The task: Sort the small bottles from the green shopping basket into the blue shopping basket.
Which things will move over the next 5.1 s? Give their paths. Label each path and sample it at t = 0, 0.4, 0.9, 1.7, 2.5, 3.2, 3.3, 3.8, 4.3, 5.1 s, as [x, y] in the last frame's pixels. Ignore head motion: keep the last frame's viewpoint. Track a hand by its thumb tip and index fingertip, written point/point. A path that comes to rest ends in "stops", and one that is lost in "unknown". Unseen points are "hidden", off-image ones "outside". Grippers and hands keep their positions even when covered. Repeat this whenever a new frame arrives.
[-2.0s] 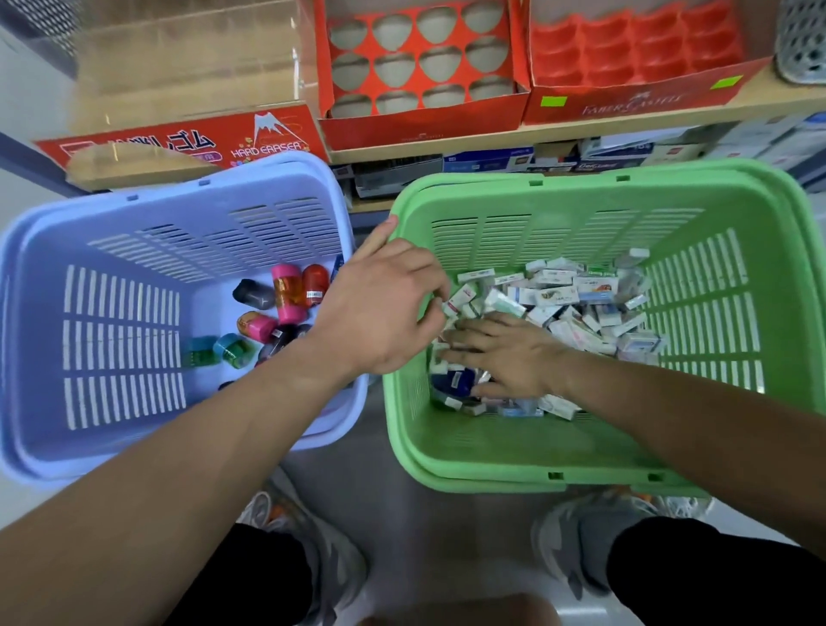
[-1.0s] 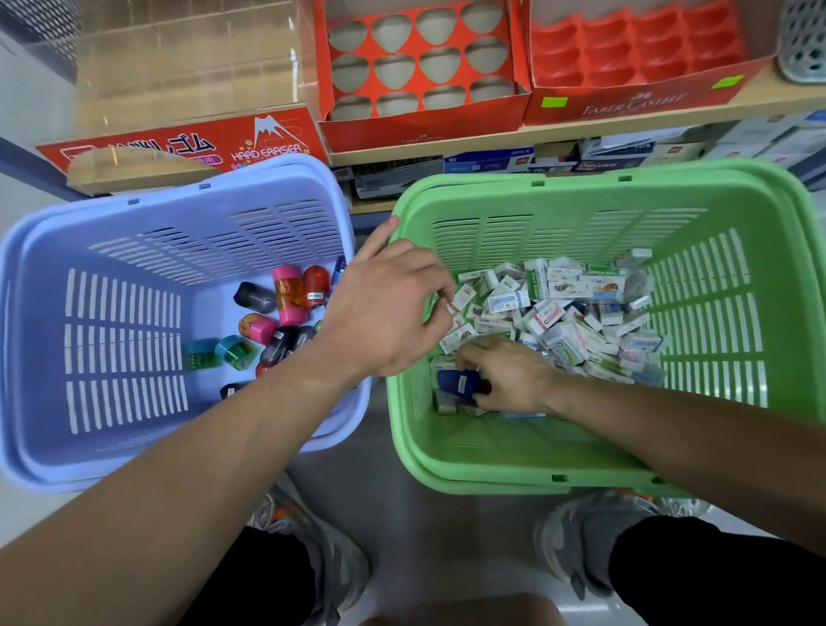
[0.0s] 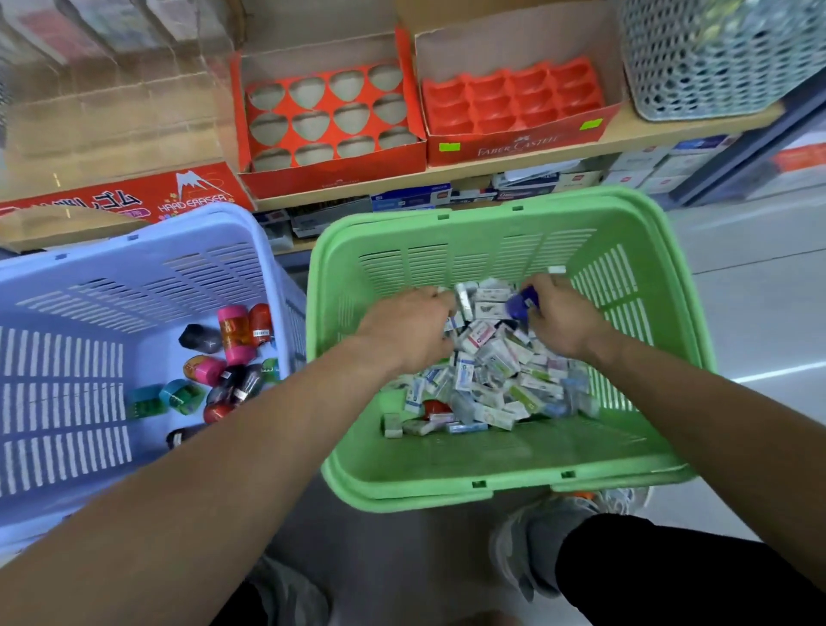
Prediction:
small blue bottle: [521, 303] [517, 315] [504, 332] [533, 330] [534, 327] [526, 328] [526, 328] [542, 315] [331, 280] [181, 363]
small dark navy bottle: hidden hidden hidden [502, 335] [491, 327] [500, 335] [499, 335] [506, 309] [180, 319] hidden
left hand: [454, 339]/[451, 303] [491, 353]/[494, 317] [474, 340]/[474, 307] [495, 338]/[495, 313] [507, 334]/[484, 314] [518, 354]/[495, 323] [513, 354]/[499, 319] [532, 336]/[516, 304] [223, 366]/[210, 309] [299, 374]/[309, 347]
right hand: [532, 314]/[527, 291] [527, 318]/[524, 300] [508, 331]/[509, 324] [539, 328]/[548, 325] [541, 322]/[541, 312] [539, 319]/[535, 312] [540, 319]/[534, 312] [552, 317]/[547, 295] [270, 306]/[269, 276] [407, 329]/[410, 302]

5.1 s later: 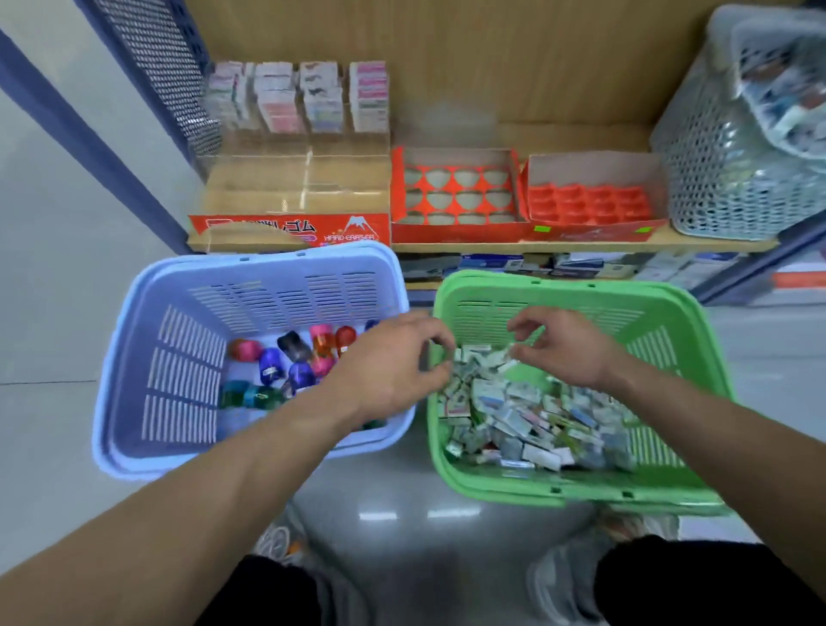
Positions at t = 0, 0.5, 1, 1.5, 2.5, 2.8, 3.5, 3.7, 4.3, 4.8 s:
green shopping basket: [578, 390] [587, 387] [584, 386] [590, 381] [588, 385] [593, 385] [568, 396] [556, 393] [553, 397] [559, 390]
small red bottle: hidden hidden [499, 436] [499, 436] [493, 445] [494, 440] [725, 336] [768, 386] stops
left hand: [447, 362]/[452, 345] [474, 379]/[466, 376] [475, 374]/[467, 376] [474, 374]/[470, 377] [474, 373]/[467, 378] [473, 373]/[467, 378] [563, 393]/[552, 362] [613, 418]/[615, 381] [520, 445]/[547, 420] [565, 435]/[555, 399]
right hand: [508, 350]/[508, 332] [498, 445]/[469, 396] [544, 381]/[527, 351] [471, 432]/[463, 395] [483, 460]/[480, 450] [494, 455]/[483, 432] [673, 338]/[688, 328] [735, 377]/[749, 368] [724, 373]/[741, 364] [723, 372]/[736, 367]

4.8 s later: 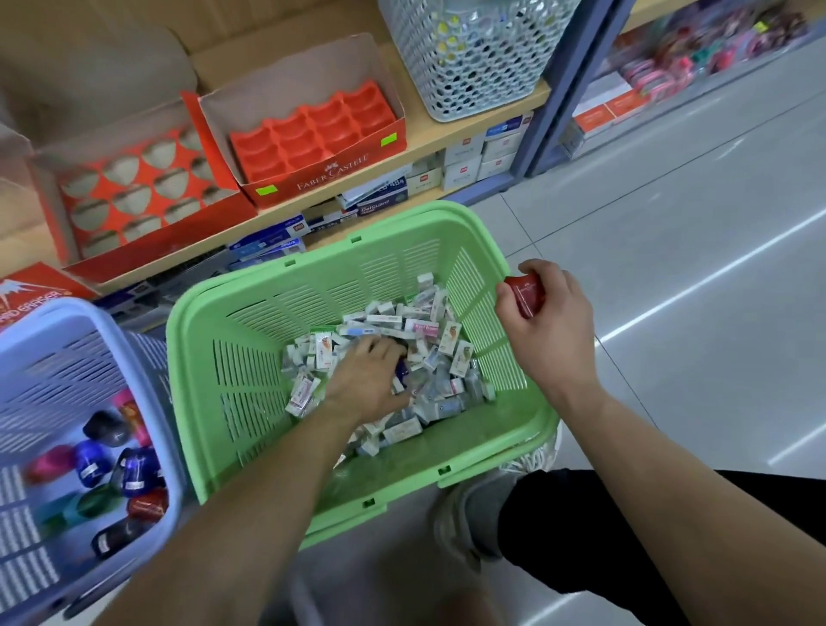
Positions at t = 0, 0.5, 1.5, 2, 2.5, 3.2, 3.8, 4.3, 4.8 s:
small red bottle: [524, 293] [524, 292] [481, 314] [390, 361] [462, 310] [520, 255] stops
small blue bottle: [401, 369] [404, 362] [410, 341] [365, 344] [490, 290] hidden hidden hidden hidden
left hand: [416, 391]/[403, 354] [421, 382]/[406, 333] [407, 353]/[403, 317] [372, 361]/[369, 337] [422, 322]/[425, 300] [440, 374]/[448, 332] [456, 408]/[469, 365] [421, 393]/[423, 385] [451, 417]/[458, 390]
right hand: [501, 285]/[519, 269] [502, 283]/[520, 271] [469, 314]/[480, 276] [381, 355]/[383, 329] [446, 297]/[448, 289] [512, 265]/[528, 246] stops

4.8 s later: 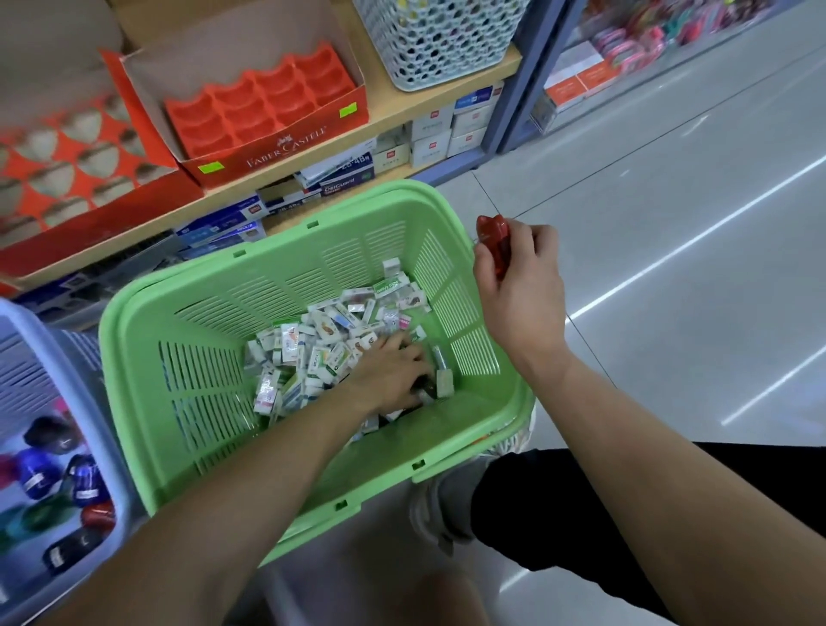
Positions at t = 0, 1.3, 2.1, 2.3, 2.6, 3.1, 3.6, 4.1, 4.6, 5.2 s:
green shopping basket: [316, 368] [289, 393] [320, 366] [314, 362] [309, 363] [312, 360] [309, 361] [309, 374] [333, 375] [343, 369]
small red bottle: [493, 240] outside hidden hidden hidden hidden hidden hidden hidden hidden
small blue bottle: hidden [107, 415] [74, 406] stops
small black bottle: [425, 383] hidden hidden hidden [393, 406] [395, 408] [397, 412] [398, 375] [224, 355] [211, 347]
left hand: [425, 403]/[432, 376] outside [395, 400]/[401, 376] [430, 400]/[447, 365] [400, 377]/[411, 364] [392, 416]/[391, 410] [385, 414]/[420, 392] [413, 396]/[412, 374] [236, 388]/[220, 341] [208, 360]/[203, 332]
right hand: [481, 246]/[498, 226] outside [477, 341]/[505, 281] [478, 342]/[495, 278] [479, 341]/[495, 278] [476, 343]/[496, 275] [474, 343]/[495, 276] [471, 346]/[500, 272] [364, 368]/[363, 309] [357, 419]/[313, 371]

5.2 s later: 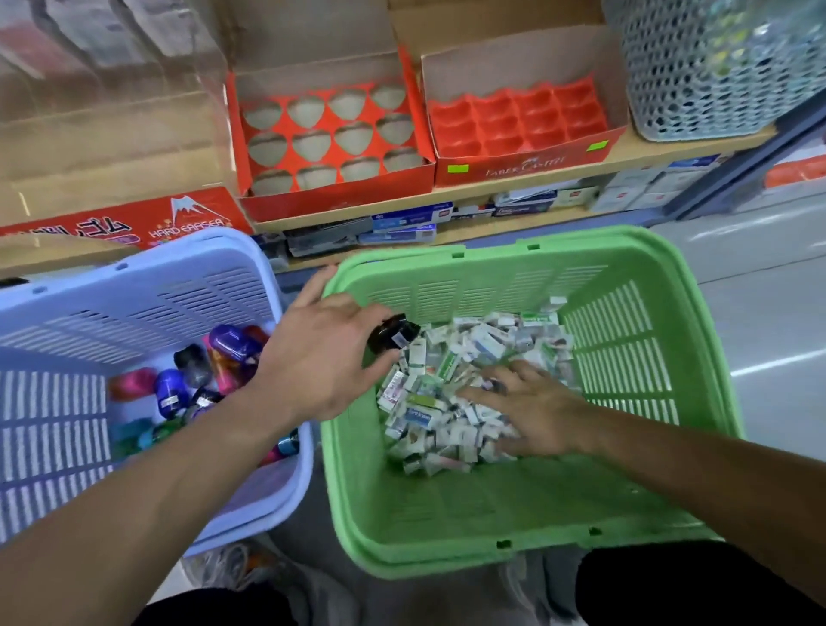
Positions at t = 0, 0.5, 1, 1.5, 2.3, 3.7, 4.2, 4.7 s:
green shopping basket: [527, 398] [527, 397] [539, 405] [533, 405] [533, 373] [515, 391] [470, 379] [464, 381]
small black bottle: [392, 333] [393, 335] [275, 322] hidden hidden hidden hidden hidden
left hand: [405, 347]/[393, 318] [408, 349]/[394, 316] [290, 344]/[277, 318] [358, 390]/[359, 369] [409, 412]/[404, 381] [408, 429]/[382, 414] [549, 464]/[585, 422] [432, 453]/[456, 445]
right hand: [490, 448]/[455, 383] [455, 416]/[450, 359] [391, 377]/[389, 348] [482, 394]/[478, 369] [504, 425]/[484, 395] [499, 403]/[494, 355] [685, 436]/[686, 418] [691, 432]/[686, 426]

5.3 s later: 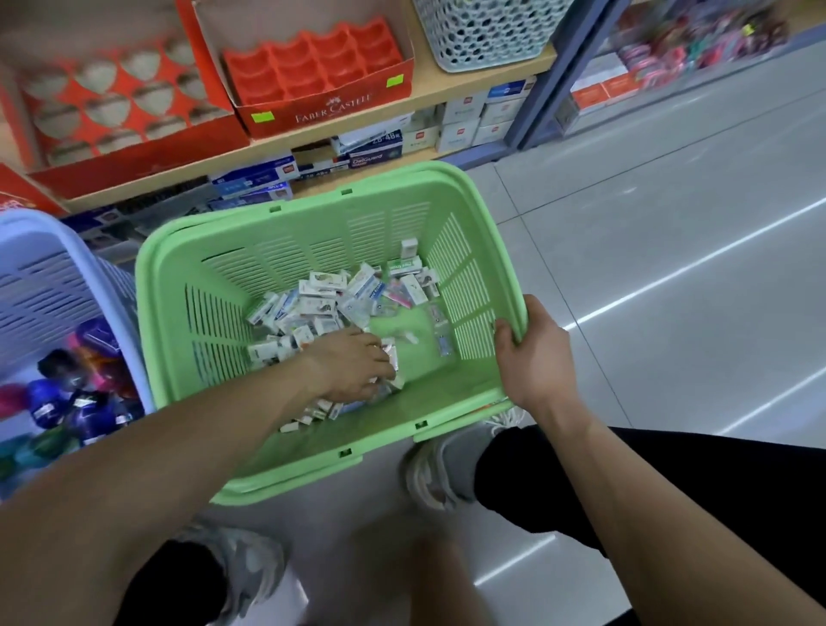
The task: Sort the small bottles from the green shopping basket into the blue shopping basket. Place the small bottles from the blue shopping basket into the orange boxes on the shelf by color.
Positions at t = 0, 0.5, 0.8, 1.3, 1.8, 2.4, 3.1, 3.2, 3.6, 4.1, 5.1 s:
green shopping basket: [333, 329] [350, 306] [392, 310] [406, 315] [416, 320] [411, 298] [426, 255] [435, 245] [430, 267] stops
blue shopping basket: [62, 348] [62, 348] [62, 348] [62, 348] [62, 348] [62, 348] outside outside outside stops
orange bottle with pink cap: [75, 357] [75, 357] [75, 357] [75, 357] [75, 357] [75, 357] [75, 357] [75, 357] [75, 357] [75, 357] [51, 373]
orange bottle with pink cap: [95, 383] [95, 383] [95, 383] [95, 383] [95, 383] [95, 383] [95, 383] [95, 383] [95, 383] [95, 383] [112, 378]
left hand: [382, 389]/[395, 372] [262, 376]/[274, 347] [213, 365]/[218, 346] [216, 362]/[219, 354] [215, 356]/[217, 353] [175, 363]/[180, 327] [174, 461]/[199, 441] [168, 459]/[190, 443] [20, 418]/[7, 405] [103, 380]/[76, 361] [94, 382]/[83, 346]
right hand: [506, 320]/[505, 317] [430, 305]/[449, 256] [280, 394]/[267, 362] [377, 371]/[356, 340] [331, 382]/[320, 350] [225, 365]/[239, 357] [196, 425]/[225, 364] [211, 400]/[240, 344] [49, 393]/[65, 352] [94, 376]/[128, 348] [126, 391]/[136, 362]

